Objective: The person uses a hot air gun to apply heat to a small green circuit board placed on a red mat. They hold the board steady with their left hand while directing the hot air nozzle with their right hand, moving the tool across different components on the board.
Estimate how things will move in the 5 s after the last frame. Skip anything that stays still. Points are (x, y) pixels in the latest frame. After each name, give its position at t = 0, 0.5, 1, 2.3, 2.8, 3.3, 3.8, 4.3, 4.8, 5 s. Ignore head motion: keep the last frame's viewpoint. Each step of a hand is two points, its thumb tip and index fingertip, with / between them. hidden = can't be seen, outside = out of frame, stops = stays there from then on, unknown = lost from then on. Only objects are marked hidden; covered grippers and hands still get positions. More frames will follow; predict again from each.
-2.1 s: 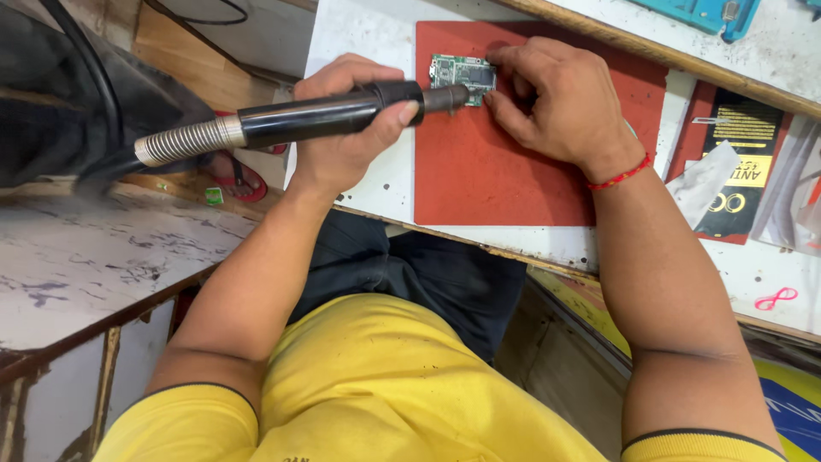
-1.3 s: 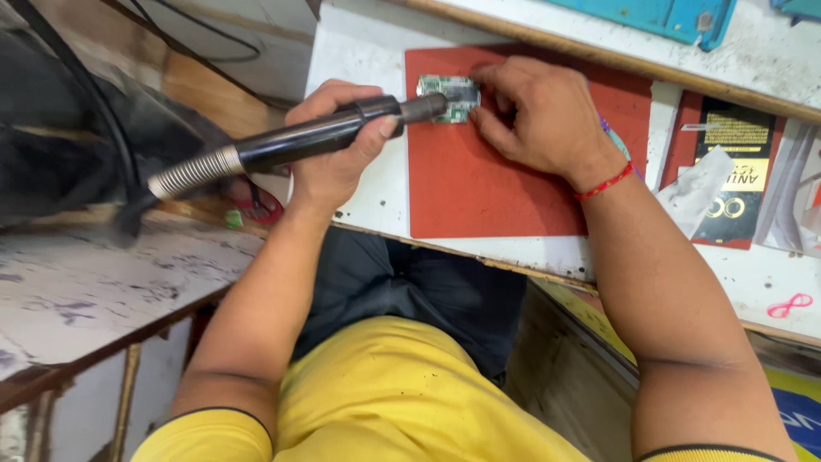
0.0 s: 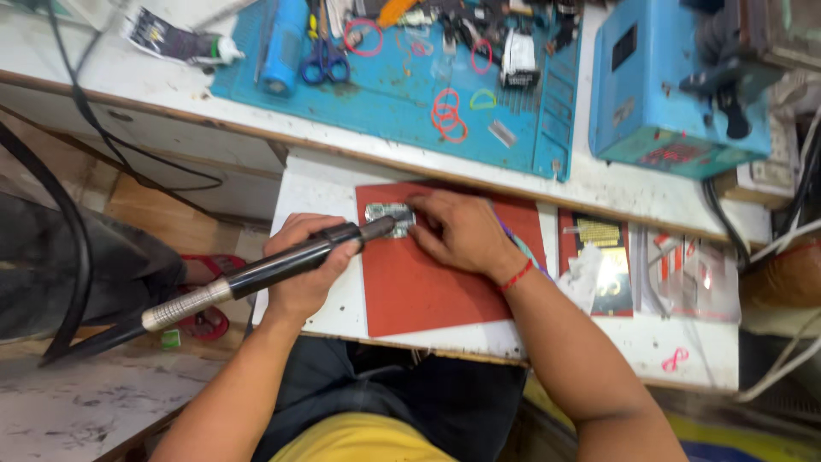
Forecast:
black hot air gun: (275, 269) (262, 257) (267, 255) (267, 278) (265, 266) (263, 261) (261, 255) stops
left hand: (353, 243)/(338, 223) (339, 232)/(328, 218) (350, 237)/(336, 220) (339, 247)/(327, 231) (331, 238)/(320, 221) (337, 233)/(323, 217) (337, 234)/(326, 219) (338, 231)/(326, 216) (335, 231)/(323, 213) (336, 222)/(320, 206)

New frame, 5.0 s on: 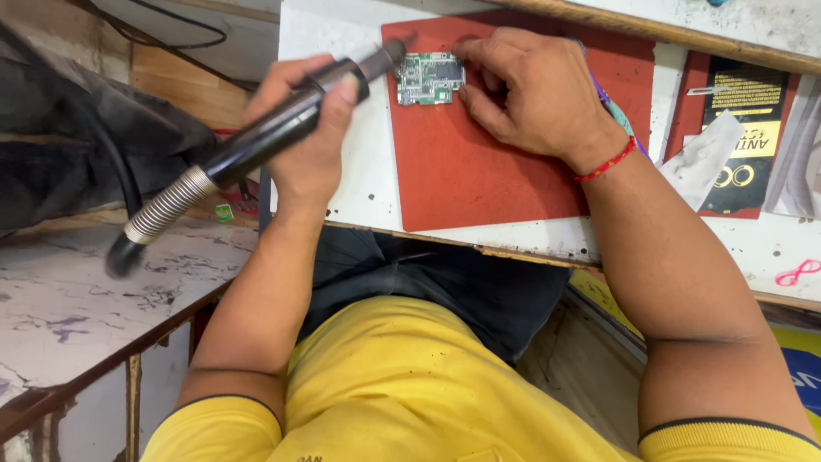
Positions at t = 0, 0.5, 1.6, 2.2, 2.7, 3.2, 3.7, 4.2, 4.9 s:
black hot air gun: (263, 139) (277, 146) (275, 138) (292, 155) (280, 136) (290, 148) (277, 147) (280, 142) (281, 139)
left hand: (360, 96)/(340, 74) (374, 117)/(356, 88) (377, 113)/(357, 85) (387, 123)/(367, 96) (379, 108)/(361, 82) (388, 124)/(371, 100) (373, 108)/(355, 85) (382, 110)/(363, 86) (383, 108)/(361, 81)

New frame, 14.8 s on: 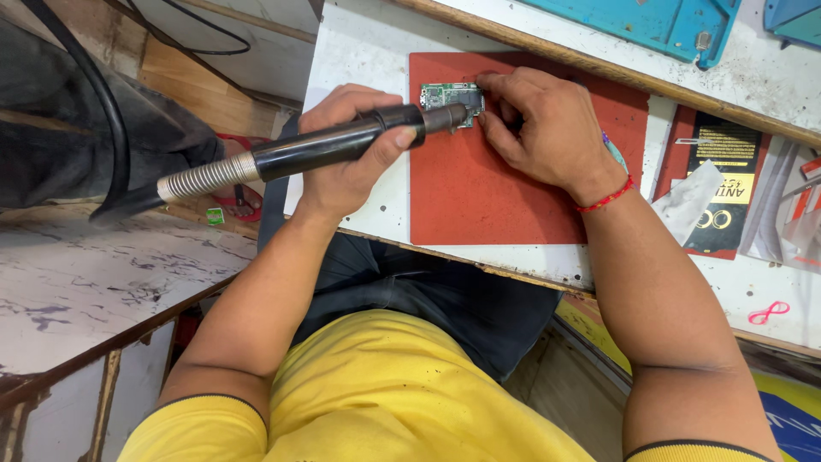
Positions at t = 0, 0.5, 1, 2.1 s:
black hot air gun: (316, 149) (314, 151) (308, 149) (363, 129)
left hand: (407, 129)/(394, 106) (404, 128)/(390, 105) (399, 123)/(387, 104) (377, 121)/(371, 89)
right hand: (488, 114)/(480, 82) (487, 114)/(478, 82) (486, 115)/(479, 81) (454, 135)/(440, 71)

